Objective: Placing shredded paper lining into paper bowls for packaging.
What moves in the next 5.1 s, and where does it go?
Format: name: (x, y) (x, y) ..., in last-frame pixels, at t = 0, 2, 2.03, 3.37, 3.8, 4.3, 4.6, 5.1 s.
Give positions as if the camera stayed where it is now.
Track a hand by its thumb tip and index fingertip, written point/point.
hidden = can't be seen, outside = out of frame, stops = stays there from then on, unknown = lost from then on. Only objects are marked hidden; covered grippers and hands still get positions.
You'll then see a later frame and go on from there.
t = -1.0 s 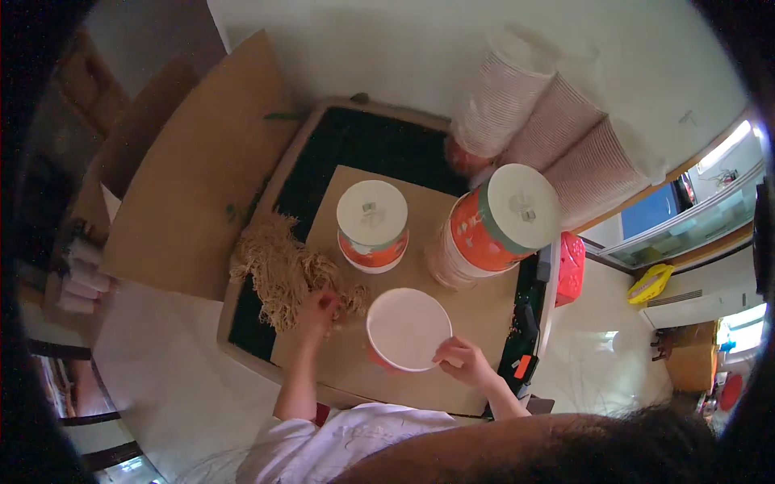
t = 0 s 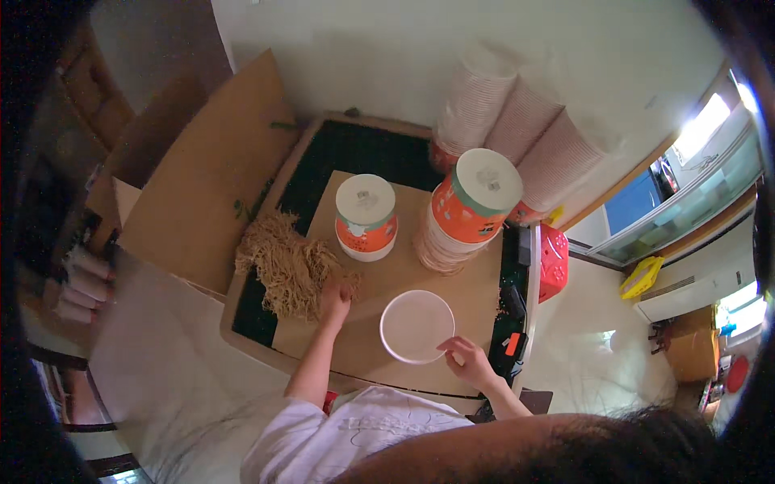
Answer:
orange paper bowl with white inside: (417, 327) (416, 329) (415, 328) (434, 346) (418, 352) (415, 345) (418, 346) (424, 352)
tan paper twine strand: (349, 288) (511, 334) (511, 334) (457, 341) (469, 333) (495, 358) (427, 342) (401, 331)
left hand: (344, 296)/(343, 294) (385, 345)/(389, 340) (387, 348)/(391, 343) (410, 334)/(420, 317) (393, 329)/(391, 327) (383, 327)/(382, 323) (394, 332)/(391, 319) (399, 328)/(404, 316)
right hand: (448, 356)/(440, 350) (520, 342)/(516, 329) (521, 340)/(517, 330) (458, 339)/(454, 344) (484, 329)/(485, 319) (497, 358)/(495, 359) (429, 338)/(429, 342) (411, 327)/(407, 327)

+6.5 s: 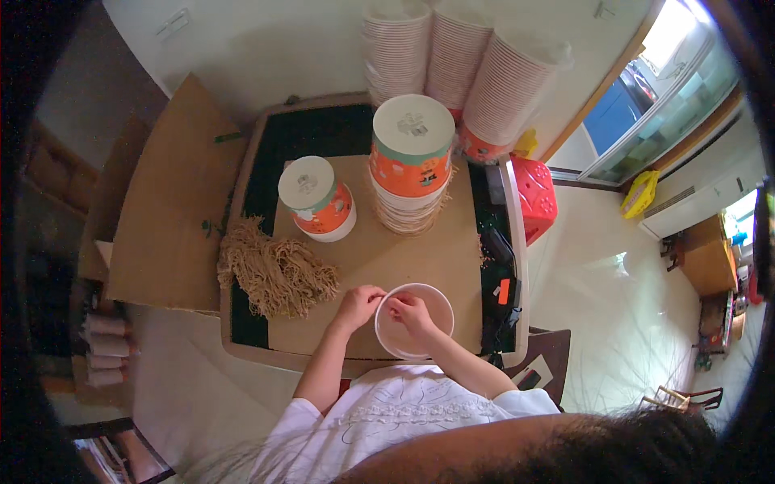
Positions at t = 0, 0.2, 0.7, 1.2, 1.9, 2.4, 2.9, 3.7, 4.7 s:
orange paper bowl with white inside: (414, 321) (415, 320) (430, 324) (423, 332) stops
tan paper twine strand: (385, 299) (384, 296) (391, 303) (407, 287) (412, 282) (410, 283) (409, 281) (408, 291) (407, 292)
left hand: (381, 299)/(385, 293) (381, 293)/(382, 293) (388, 292)/(392, 291) (408, 287)/(409, 285) (411, 284)/(409, 283) (409, 285)/(405, 283) (408, 283)/(405, 282) (407, 297)/(408, 292) (404, 289)/(409, 292)
right hand: (390, 300)/(389, 302) (391, 316)/(389, 314) (386, 300)/(388, 295) (409, 288)/(413, 289) (417, 273)/(416, 278) (415, 268)/(418, 275) (412, 276)/(416, 279) (413, 286)/(412, 285) (414, 297)/(411, 292)

